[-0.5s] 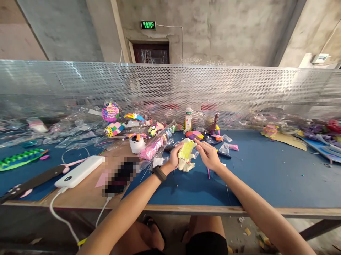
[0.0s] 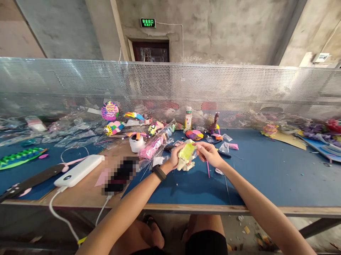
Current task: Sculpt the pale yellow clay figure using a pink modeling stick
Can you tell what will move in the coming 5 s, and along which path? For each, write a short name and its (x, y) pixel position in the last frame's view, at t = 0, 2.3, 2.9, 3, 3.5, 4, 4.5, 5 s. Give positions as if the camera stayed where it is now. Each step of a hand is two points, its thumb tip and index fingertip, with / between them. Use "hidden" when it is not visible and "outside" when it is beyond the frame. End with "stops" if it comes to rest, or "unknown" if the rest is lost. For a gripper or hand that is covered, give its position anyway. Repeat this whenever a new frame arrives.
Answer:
pale yellow clay figure: (187, 152) (186, 152) (176, 141) (177, 142) (186, 150) (186, 149) (178, 141) (177, 140)
left hand: (186, 143)/(192, 148) (185, 144)/(191, 148) (173, 135)/(179, 136) (174, 135)/(180, 136) (183, 142)/(188, 146) (181, 139)/(189, 145) (179, 137)/(176, 135) (181, 137)/(175, 133)
right hand: (197, 145)/(191, 146) (188, 166)/(194, 168) (193, 165)/(199, 167) (192, 165)/(196, 164) (190, 165)/(193, 167) (214, 131)/(210, 140) (190, 140)/(187, 146) (184, 152)/(182, 148)

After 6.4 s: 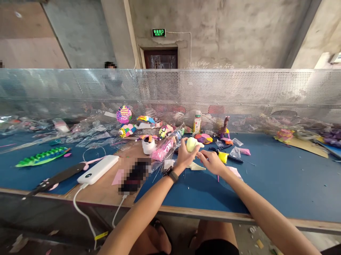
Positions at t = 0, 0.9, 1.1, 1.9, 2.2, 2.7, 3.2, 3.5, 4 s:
left hand: (198, 145)/(190, 140) (190, 141)/(188, 141) (187, 140)/(188, 141) (190, 141)/(188, 139) stops

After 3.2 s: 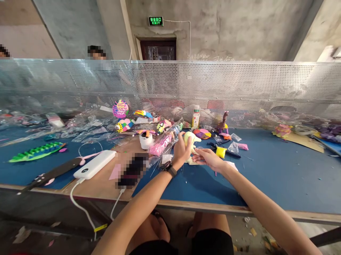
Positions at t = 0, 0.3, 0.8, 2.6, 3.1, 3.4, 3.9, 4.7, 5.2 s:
pale yellow clay figure: (189, 140) (189, 140) (189, 139) hidden (197, 164) (196, 165) (195, 161) (195, 147) (189, 138)
right hand: (193, 148)/(193, 156) (194, 147)/(192, 157) (193, 153)/(192, 152) (204, 149)/(199, 139) (197, 157)/(194, 154) (195, 157)/(194, 155) (194, 153)/(192, 152) (198, 152)/(197, 146) (196, 152)/(195, 147)

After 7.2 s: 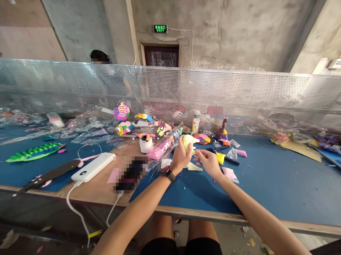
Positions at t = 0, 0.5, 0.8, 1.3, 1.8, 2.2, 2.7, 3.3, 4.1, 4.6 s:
pale yellow clay figure: (188, 143) (188, 143) (189, 143) (190, 146) (190, 144) (191, 146) (190, 145) (193, 154) (190, 148) (187, 142)
left hand: (190, 143)/(185, 135) (190, 142)/(186, 135) (190, 143)/(187, 137) (191, 143)/(190, 141) (191, 143)/(189, 139) (193, 145)/(190, 139) (191, 144)/(189, 139) (192, 143)/(198, 151) (189, 142)/(191, 143) (187, 142)/(185, 134)
right hand: (195, 150)/(193, 153) (195, 152)/(192, 152) (196, 152)/(195, 157) (195, 158)/(194, 155) (194, 155)/(193, 155) (194, 156)/(194, 158) (194, 157)/(195, 154) (195, 158)/(191, 152) (197, 153)/(193, 151) (198, 151)/(194, 149)

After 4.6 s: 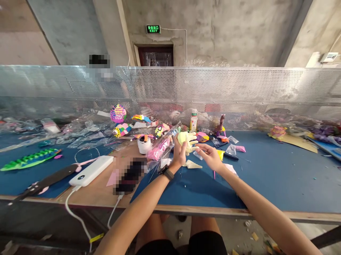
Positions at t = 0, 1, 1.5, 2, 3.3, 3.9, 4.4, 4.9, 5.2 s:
pale yellow clay figure: (185, 140) (185, 141) (189, 146) (192, 150) (196, 154) stops
pale yellow clay scrap: (193, 165) (193, 165) (193, 165) (193, 165) (193, 165) (191, 162) (191, 162) (208, 175) (221, 158)
right hand: (196, 149)/(193, 147) (196, 148)/(194, 150) (198, 154)/(199, 159) (212, 153)/(207, 154) (210, 157)/(209, 160) (201, 170)/(201, 172) (197, 169)/(200, 173) (199, 164)/(200, 189) (213, 159)/(207, 163)

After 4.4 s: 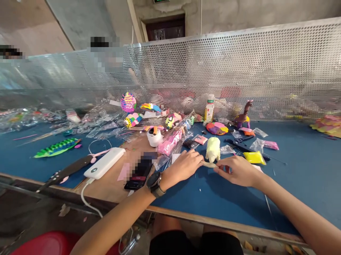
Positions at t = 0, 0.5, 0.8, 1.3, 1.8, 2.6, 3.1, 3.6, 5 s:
pale yellow clay scrap: (209, 165) (230, 190) (251, 168) hidden hidden hidden (243, 157) (244, 158) (247, 157)
small clear plastic bag: (228, 149) (228, 149) (228, 149) (228, 149) (228, 149) (230, 140) (226, 155) (225, 152) (233, 147)
left hand: (203, 164)/(200, 165) (227, 194)/(218, 196) (192, 158)/(196, 157) (182, 161)/(184, 157) (196, 145)/(197, 144) (214, 136)/(217, 131) (228, 157)/(224, 150) (232, 151)/(225, 142) (229, 147)/(228, 148)
right hand: (215, 169)/(218, 174) (220, 168)/(220, 197) (238, 162)/(231, 166) (266, 121)/(263, 139) (227, 150)/(230, 151) (236, 139)/(232, 139) (229, 150)/(227, 153) (227, 158)/(230, 156) (232, 151)/(233, 151)

